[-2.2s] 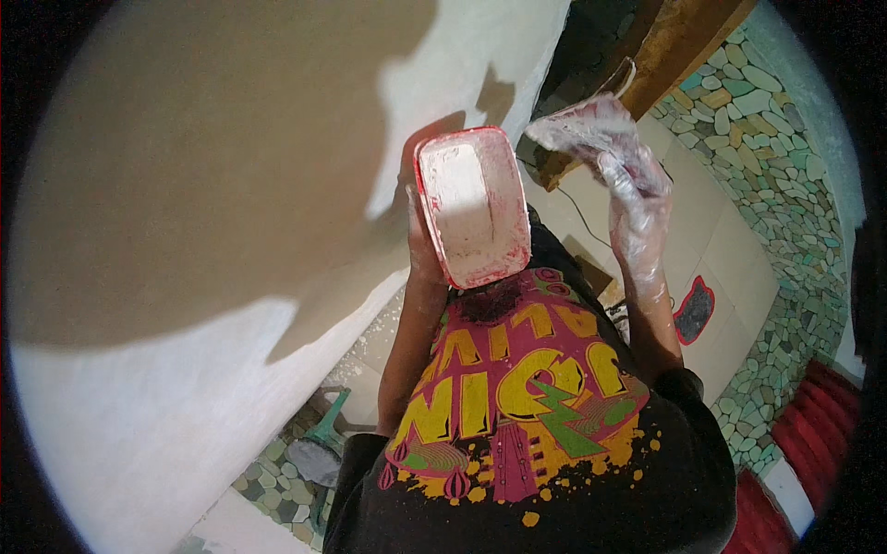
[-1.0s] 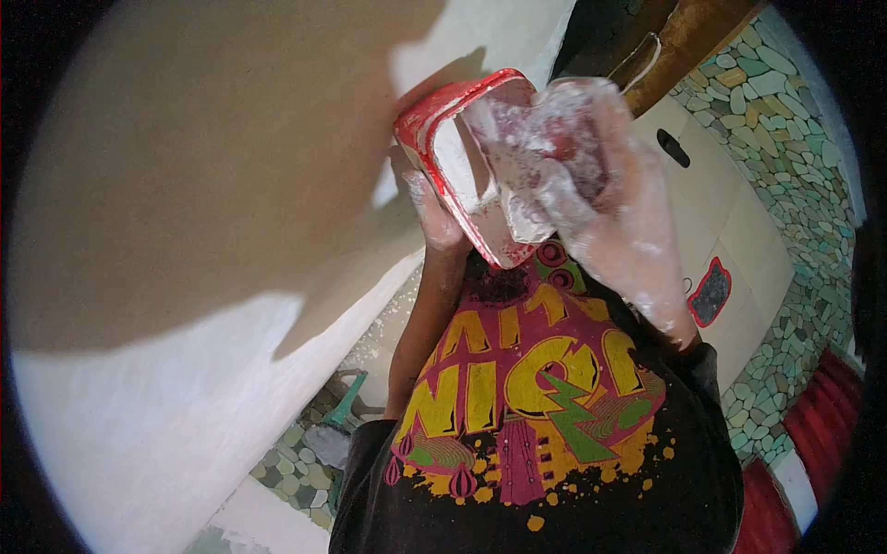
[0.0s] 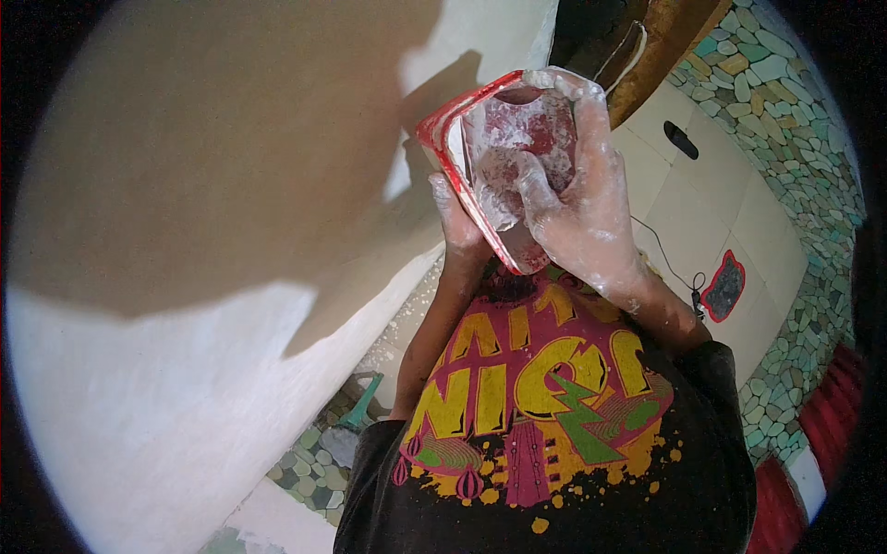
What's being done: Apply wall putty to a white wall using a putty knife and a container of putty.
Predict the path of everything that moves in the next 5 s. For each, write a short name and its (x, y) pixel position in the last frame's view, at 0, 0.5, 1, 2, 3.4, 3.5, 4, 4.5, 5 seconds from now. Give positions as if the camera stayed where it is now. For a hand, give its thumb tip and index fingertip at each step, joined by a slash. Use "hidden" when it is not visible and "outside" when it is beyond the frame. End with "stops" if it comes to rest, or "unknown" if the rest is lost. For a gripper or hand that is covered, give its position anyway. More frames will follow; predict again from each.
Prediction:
red plastic putty container: (474, 169) (470, 170) (472, 175) (483, 172) (458, 240) (455, 243) stops
putty-covered red scraper blades: (517, 150) (520, 161) (521, 162) (520, 159) (536, 51) (533, 50) (516, 77) (516, 53) (520, 61)
left hand: (422, 175)/(468, 133) (420, 174)/(471, 132) (418, 187)/(464, 149) (435, 172)/(469, 139) (410, 235)/(443, 215) (409, 238)/(441, 218) stops
right hand: (535, 164)/(539, 81) (541, 172)/(549, 96) (530, 175)/(538, 107) (520, 159)/(523, 111) (531, 75)/(542, 44) (525, 71)/(534, 36) (502, 96)/(506, 59) (522, 81)/(515, 47) (530, 88)/(518, 51)

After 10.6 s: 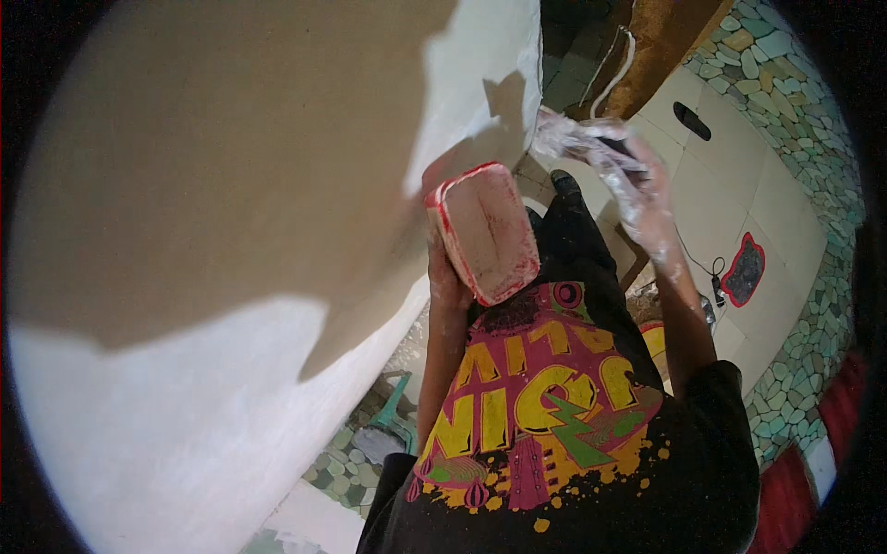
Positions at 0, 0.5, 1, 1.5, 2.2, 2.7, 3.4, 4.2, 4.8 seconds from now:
red plastic putty container: hidden (495, 207) (495, 201) (497, 196) (504, 195) (485, 223) (472, 270) (487, 264) (489, 265)
putty-covered red scraper blades: (579, 138) (551, 205) (518, 194) (516, 186) (531, 189) (559, 181) (514, 92) (521, 104) (546, 77)
right hand: (592, 158)/(585, 129) (564, 206)/(569, 163) (533, 199)/(533, 172) (537, 193)/(517, 149) (554, 192)/(550, 160) (578, 176)/(572, 131) (506, 118)/(501, 85) (536, 131)/(523, 98) (536, 91)/(542, 58)

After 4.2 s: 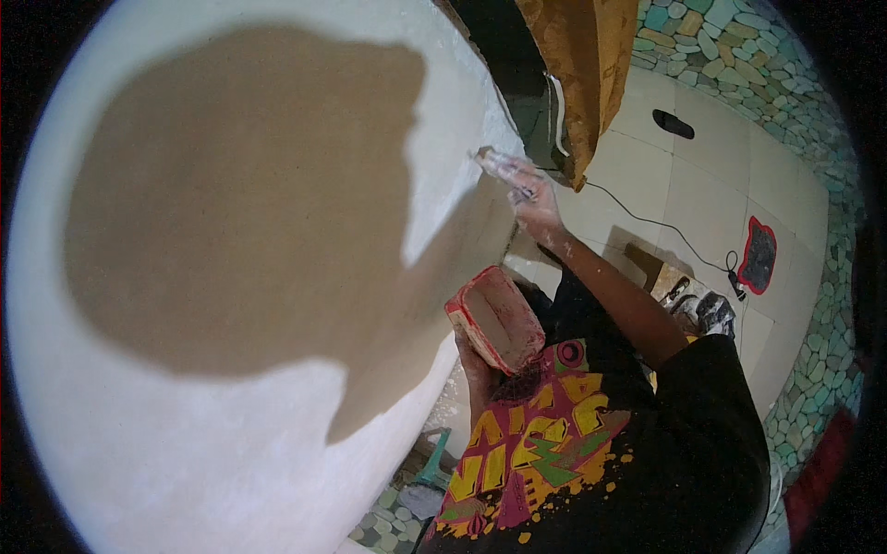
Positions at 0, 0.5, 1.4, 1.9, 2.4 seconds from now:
putty-covered red scraper blades: (499, 165) (515, 134) (517, 128) (512, 134) (504, 154)
right hand: (518, 188)/(500, 159) (509, 150)/(507, 117) (521, 149)/(510, 123) (519, 151)/(507, 129) (511, 168)/(492, 148)

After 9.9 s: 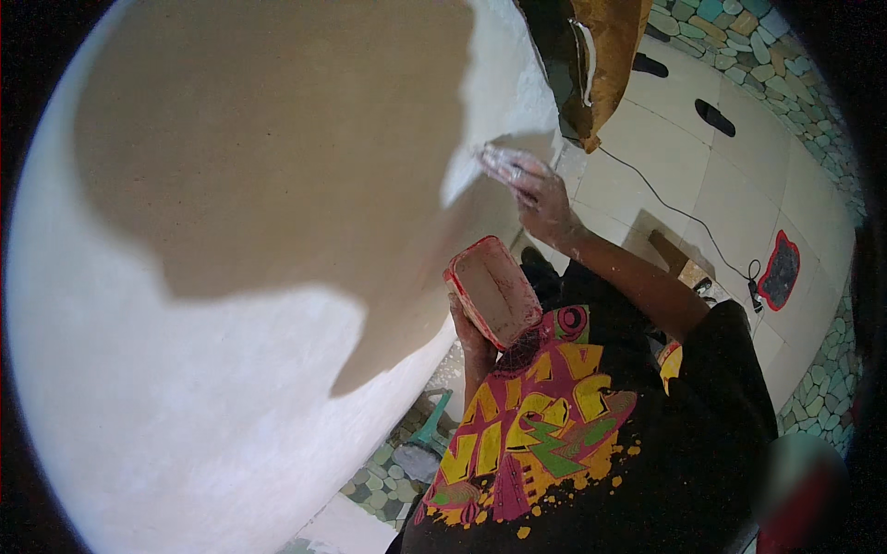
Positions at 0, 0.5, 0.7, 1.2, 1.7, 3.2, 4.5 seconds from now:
red plastic putty container: (493, 294) hidden hidden hidden hidden (473, 241) (488, 241)
putty-covered red scraper blades: (502, 163) (494, 142) (512, 143) (497, 134) (539, 165) (487, 226) (505, 227)
right hand: (519, 174)/(496, 156) (502, 178)/(477, 163) (515, 182)/(492, 165) (508, 161)/(489, 145) (546, 177)/(539, 144) (508, 246)/(499, 219) (520, 246)/(511, 215)

